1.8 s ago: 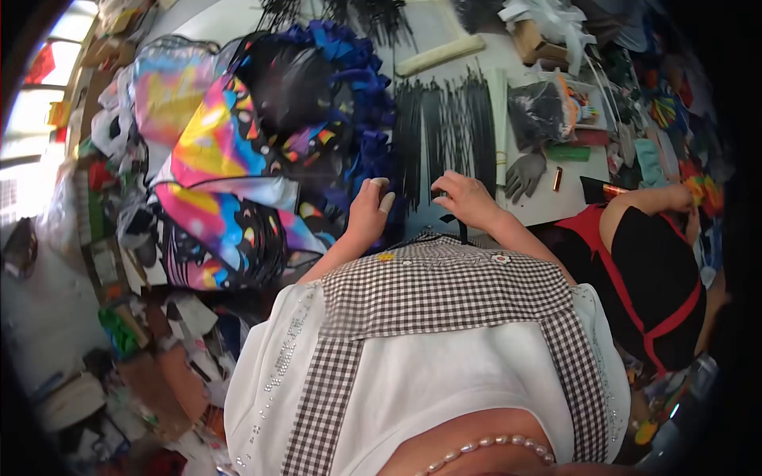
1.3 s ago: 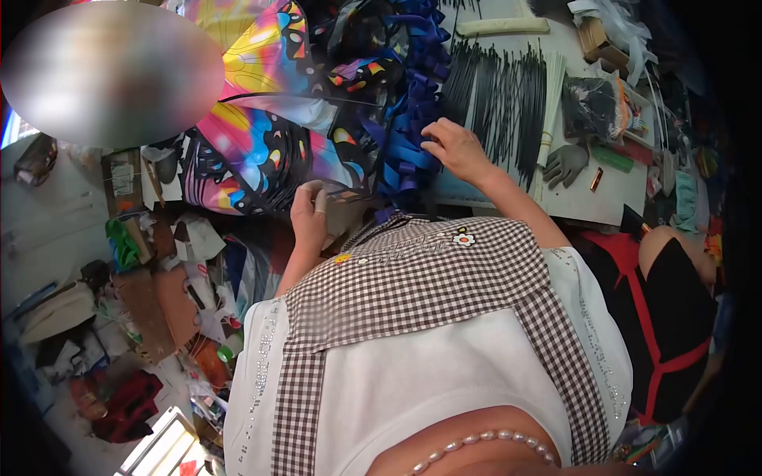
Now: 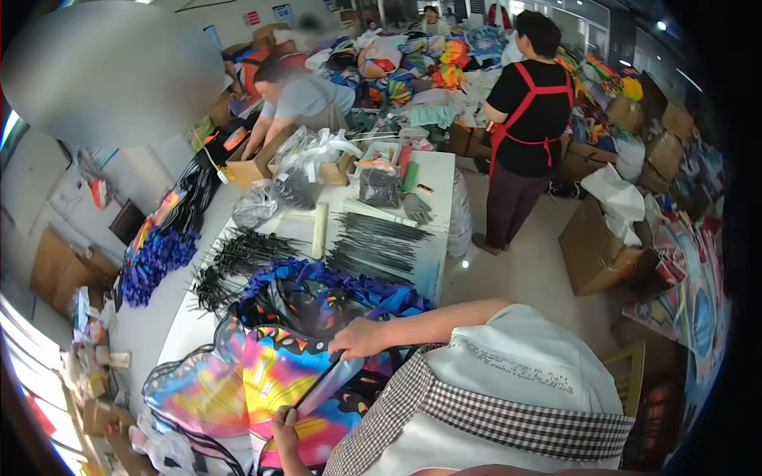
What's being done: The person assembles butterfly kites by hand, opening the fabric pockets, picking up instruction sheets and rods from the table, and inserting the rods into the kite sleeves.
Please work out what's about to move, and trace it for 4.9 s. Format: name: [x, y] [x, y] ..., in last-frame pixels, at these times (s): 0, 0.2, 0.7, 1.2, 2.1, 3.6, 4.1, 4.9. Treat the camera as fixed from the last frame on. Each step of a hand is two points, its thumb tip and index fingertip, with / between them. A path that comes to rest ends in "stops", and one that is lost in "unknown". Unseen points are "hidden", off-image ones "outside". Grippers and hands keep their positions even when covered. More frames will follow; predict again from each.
colorful butterfly kite: [292, 381] [286, 385] [276, 397] [272, 390] [273, 393] [300, 410] [300, 407] [278, 401]
small black plastic connector: hidden hidden hidden hidden hidden outside outside [247, 424]
left hand: [293, 411]/[294, 411] [289, 415]/[290, 416] [282, 410]/[285, 412] [267, 405]/[269, 402] [260, 407]/[261, 404] outside outside [246, 425]/[240, 419]
right hand: [344, 360]/[335, 353] [327, 384]/[316, 380] [304, 397]/[290, 399] [291, 400]/[280, 401] [275, 404]/[268, 403] [285, 406]/[274, 406] [288, 407]/[275, 407] [288, 410]/[268, 411]

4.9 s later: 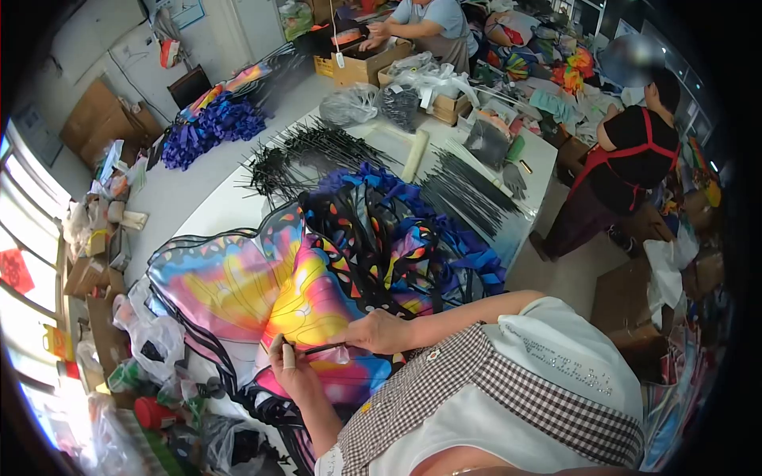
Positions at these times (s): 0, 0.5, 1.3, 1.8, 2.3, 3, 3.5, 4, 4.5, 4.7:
colorful butterfly kite: [304, 315] [307, 310] [310, 307] [310, 305] [309, 304] [311, 301] [310, 305] [309, 303] stops
left hand: [285, 344]/[279, 335] [294, 345]/[290, 334] [288, 346]/[284, 341] [285, 345]/[280, 339] [286, 345]/[283, 336] [300, 342]/[288, 334] [307, 341]/[298, 331] [296, 341]/[299, 337] [297, 336]/[300, 342] [306, 331]/[308, 336]
right hand: [351, 342]/[328, 338] [352, 339]/[334, 336] [352, 336]/[335, 333] [352, 335]/[337, 333] [349, 334]/[332, 329] [354, 335]/[334, 330] [341, 328]/[321, 322] [344, 330]/[323, 327] [351, 323]/[332, 321] [346, 321]/[328, 322]

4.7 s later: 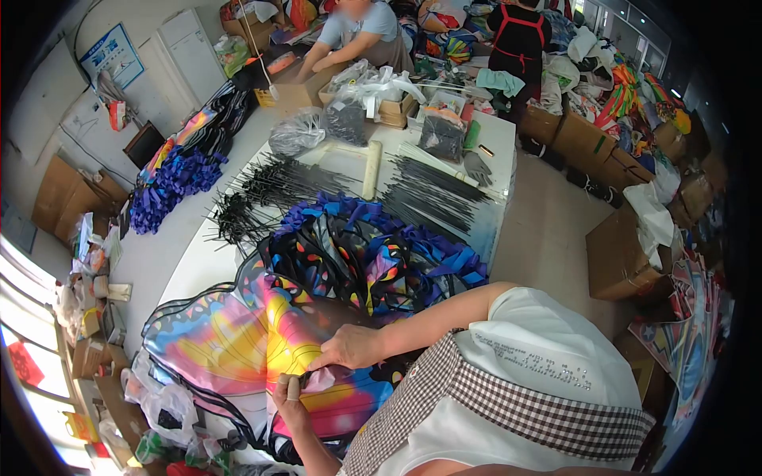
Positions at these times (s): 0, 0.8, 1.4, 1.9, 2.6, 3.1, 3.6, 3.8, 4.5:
colorful butterfly kite: [295, 347] [285, 365] [286, 359] [284, 353] [296, 346] [295, 351] [298, 347] [298, 347] [301, 356]
left hand: [296, 378]/[300, 382] [303, 382]/[297, 375] [309, 379]/[303, 373] [311, 378]/[302, 379] [313, 372]/[306, 373] [332, 354]/[331, 349] [349, 338]/[349, 333] [356, 328]/[358, 322] [337, 325]/[336, 328]
right hand: [330, 362]/[314, 366] [333, 354]/[315, 360] [337, 350]/[313, 360] [330, 362]/[320, 365] [354, 326]/[350, 323] [348, 328]/[353, 322] [325, 284]/[323, 295] [316, 311]/[318, 311] [357, 287]/[357, 281]

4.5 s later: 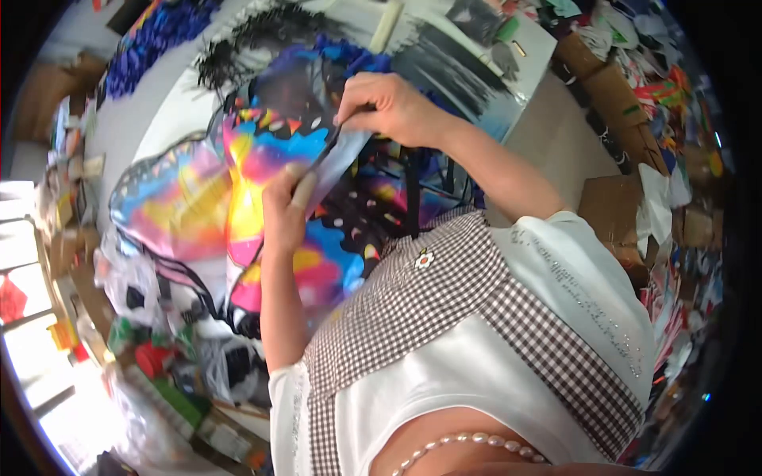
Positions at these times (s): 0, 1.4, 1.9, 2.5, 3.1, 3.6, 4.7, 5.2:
colorful butterfly kite: [260, 214] [247, 208] [250, 206] [237, 206] [236, 206] [247, 198] [251, 212] [246, 210]
left hand: [311, 178]/[308, 181] [305, 162]/[309, 165] [310, 169]/[314, 177] [308, 176]/[309, 173] [304, 180]/[307, 178] [258, 236]/[262, 233] [246, 258]/[247, 257] [233, 262]/[234, 263]
right hand: [344, 131]/[344, 124] [331, 122]/[335, 115] [337, 124]/[334, 118] [328, 137]/[328, 132] [315, 142]/[312, 126] [322, 149]/[325, 144] [298, 169]/[299, 165] [293, 158]/[298, 154]

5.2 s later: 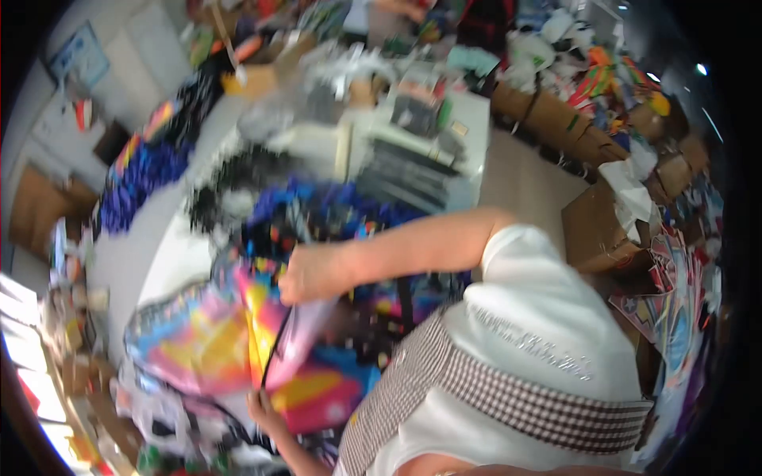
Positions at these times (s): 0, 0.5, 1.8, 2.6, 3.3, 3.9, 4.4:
colorful butterfly kite: [268, 345] [261, 349] [261, 348] [311, 363] [310, 379] [317, 391] [337, 407]
thin black rod: hidden hidden hidden hidden hidden [415, 193] [469, 233]
left hand: [263, 391]/[263, 392] [270, 380]/[269, 383] [212, 386]/[185, 391] [412, 379]/[398, 366] [418, 406]/[404, 401] [413, 410]/[403, 407] [324, 420]/[324, 413]
right hand: [302, 297]/[305, 294] [298, 294]/[297, 288] [298, 284]/[273, 279] [549, 156]/[538, 150] [421, 216]/[424, 209] [418, 198]/[418, 196] [469, 228]/[459, 224]

